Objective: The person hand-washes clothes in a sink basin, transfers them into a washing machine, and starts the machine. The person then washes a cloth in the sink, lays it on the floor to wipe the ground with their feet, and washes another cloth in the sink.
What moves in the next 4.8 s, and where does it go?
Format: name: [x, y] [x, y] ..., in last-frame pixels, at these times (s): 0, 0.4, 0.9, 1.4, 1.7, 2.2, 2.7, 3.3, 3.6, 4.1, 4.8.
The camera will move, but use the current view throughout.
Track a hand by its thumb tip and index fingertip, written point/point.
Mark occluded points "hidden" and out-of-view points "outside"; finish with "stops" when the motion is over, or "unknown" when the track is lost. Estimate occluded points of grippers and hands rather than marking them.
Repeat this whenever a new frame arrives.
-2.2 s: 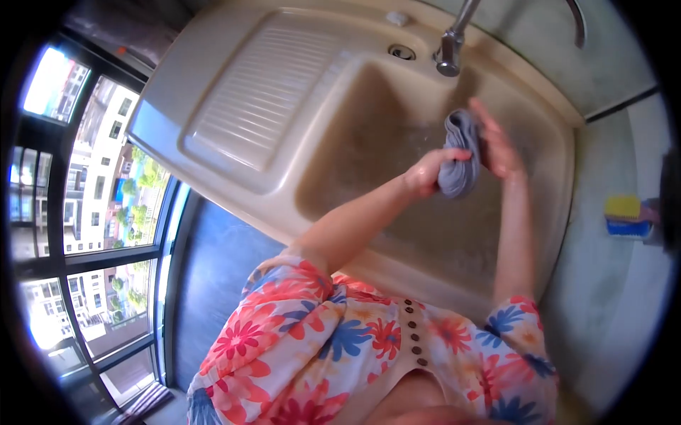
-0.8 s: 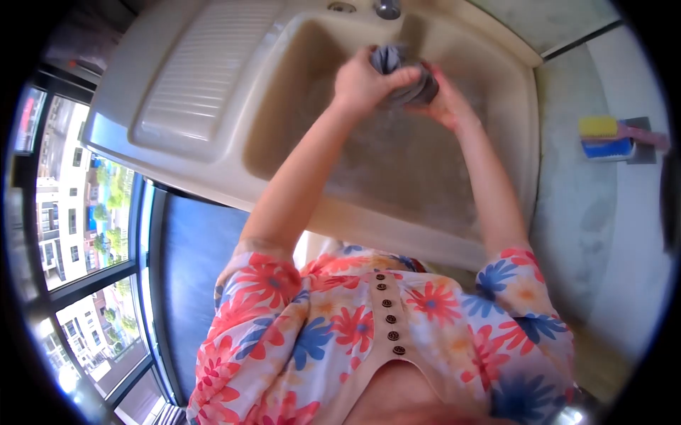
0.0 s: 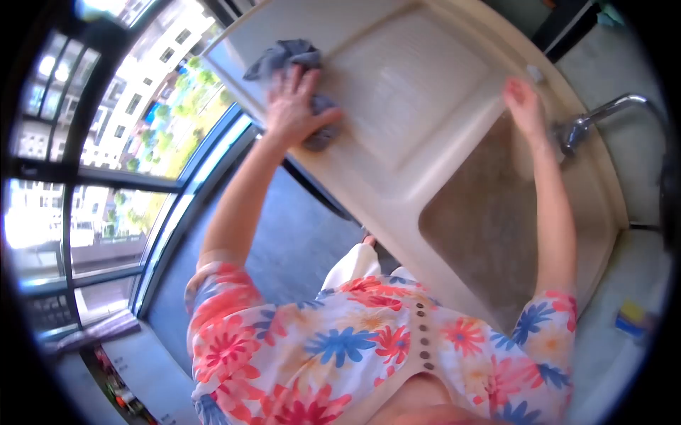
gray cloth: [295, 76] [242, 44] [439, 30] [539, 102] [536, 109] [497, 102] [439, 135] [370, 158] [372, 156] [400, 150] [287, 217]
small crumpled white wipe: [533, 73] [532, 77] [523, 130] [554, 234] [557, 232] [555, 227] [519, 94] [487, 90] [538, 89] hidden hidden
left hand: [336, 112]/[311, 71] [254, 45]/[242, 35] [438, 44]/[448, 33] [549, 93]/[557, 89] [543, 97]/[555, 95] [507, 99]/[522, 100] [409, 139]/[437, 145] [329, 168]/[357, 160] [334, 166]/[363, 155] [384, 161]/[416, 152] [277, 194]/[289, 165]
right hand: [505, 95]/[508, 82] [531, 82]/[539, 75] [531, 136]/[531, 132] [558, 238]/[556, 234] [564, 239]/[561, 235] [563, 234]/[559, 229] [525, 102]/[526, 99] [498, 96]/[499, 93] [546, 91]/[545, 88] [522, 94]/[521, 90] [427, 235]/[423, 211]

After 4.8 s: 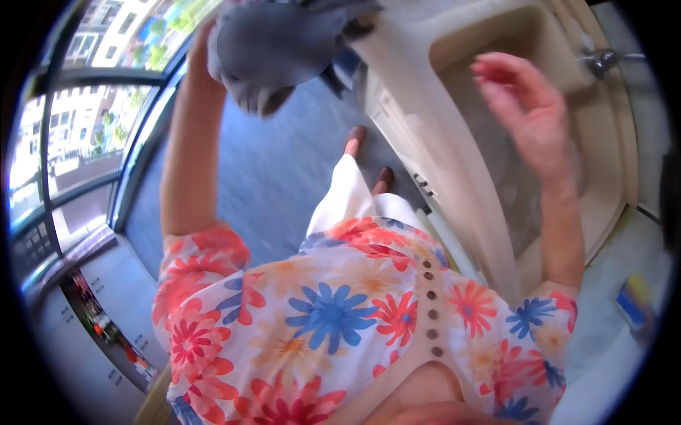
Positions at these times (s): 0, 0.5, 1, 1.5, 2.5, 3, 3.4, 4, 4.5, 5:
gray cloth: [275, 51] [340, 98] [275, 182] [297, 202] [371, 230] [343, 191] [310, 165] [319, 175] [347, 166] [336, 192]
left hand: [268, 10]/outside [308, 93]/[331, 96] [256, 179]/[258, 171] [268, 194]/[283, 178] [339, 217]/[344, 199] [273, 203]/[271, 195] [258, 205]/[261, 195] [291, 189]/[281, 171] [320, 190]/[322, 179] [306, 177]/[308, 160]
right hand: [485, 98]/[483, 63] [346, 74]/[340, 74] [288, 169]/[287, 155] [355, 131]/[345, 117] [356, 245]/[366, 231] [404, 184]/[378, 165] [369, 136]/[357, 127] [315, 148]/[315, 146] [349, 124]/[341, 132] [350, 204]/[343, 191]

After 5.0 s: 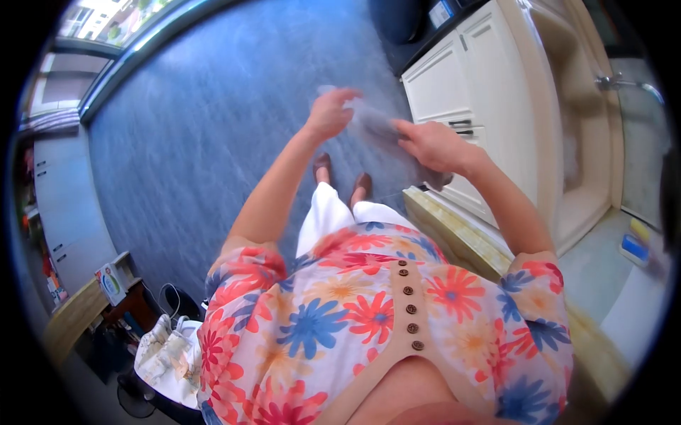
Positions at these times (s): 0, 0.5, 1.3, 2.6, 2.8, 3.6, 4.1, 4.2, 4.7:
gray cloth: [383, 133] [410, 165] [362, 157] [364, 140] [365, 106] [355, 90] [373, 118] stops
left hand: [351, 111]/[362, 97] [345, 173]/[350, 167] [373, 137]/[378, 125] [276, 113]/[278, 109] [273, 74]/[275, 69] [303, 133]/[304, 130] [300, 100]/[294, 101] [306, 121]/[301, 119] [277, 151]/[278, 149]
right hand: [405, 143]/[398, 131] [488, 143]/[472, 129] [392, 142]/[387, 137] [433, 114]/[432, 117] [445, 85]/[444, 86] [415, 122]/[414, 119] [427, 100]/[435, 99] [420, 112]/[425, 109] [463, 112]/[460, 106]

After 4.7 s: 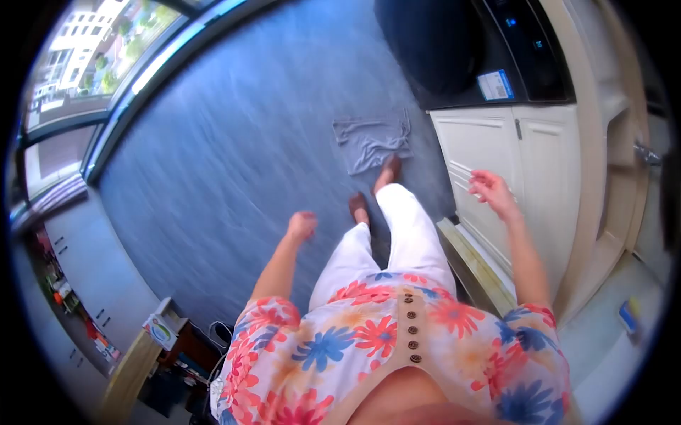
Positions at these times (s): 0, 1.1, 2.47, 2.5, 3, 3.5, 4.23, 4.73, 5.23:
left hand: [315, 221]/[315, 215] [177, 77]/[180, 76] [214, 59]/[219, 58] [214, 62]/[219, 61] [192, 154]/[195, 152] [173, 138]/[178, 134] [163, 126]/[166, 121] [169, 112]/[173, 108] [173, 127]/[178, 125]

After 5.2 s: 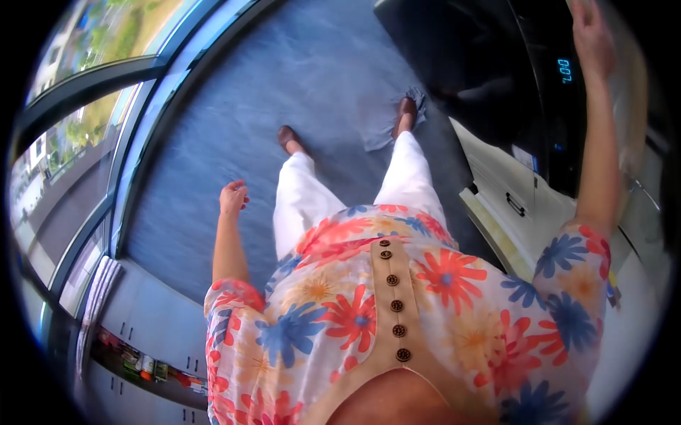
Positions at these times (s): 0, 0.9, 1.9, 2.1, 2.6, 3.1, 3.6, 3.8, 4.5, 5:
left hand: [245, 189]/[244, 182] [342, 251]/[338, 245] [342, 242]/[338, 238] [339, 241]/[335, 237] [332, 243]/[327, 239] [334, 241]/[330, 237] [329, 239]/[325, 235] [327, 237]/[323, 233] [242, 198]/[242, 195] [163, 157]/[165, 154]
right hand: [570, 10]/[590, 3] outside outside outside outside outside outside outside outside outside

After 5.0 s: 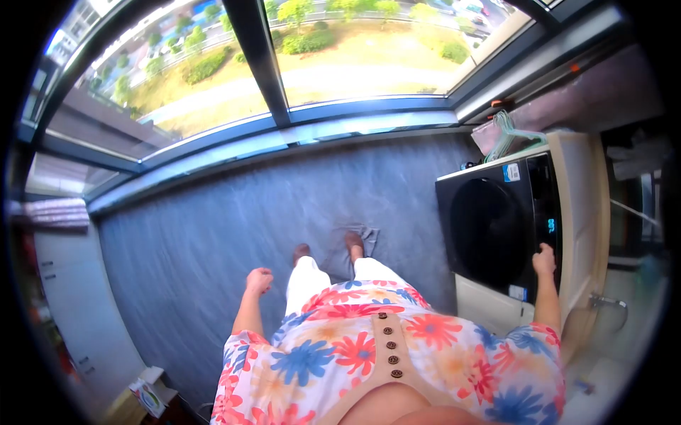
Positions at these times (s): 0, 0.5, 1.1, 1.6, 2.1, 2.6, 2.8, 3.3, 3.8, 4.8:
left hand: [270, 277]/[269, 272] [234, 238]/[236, 234] [243, 273]/[244, 270] [308, 293]/[306, 288] [361, 315]/[357, 309] [366, 355]/[362, 351] [369, 357]/[366, 353] [364, 359]/[361, 355] [358, 355]/[356, 351] [364, 353]/[362, 349]
right hand: [540, 257]/[543, 246] [436, 356]/[435, 356] [449, 331]/[448, 328] [565, 303]/[574, 297] [560, 293]/[570, 283] [560, 288]/[572, 278] [560, 288]/[573, 277] [564, 283]/[576, 271] stops

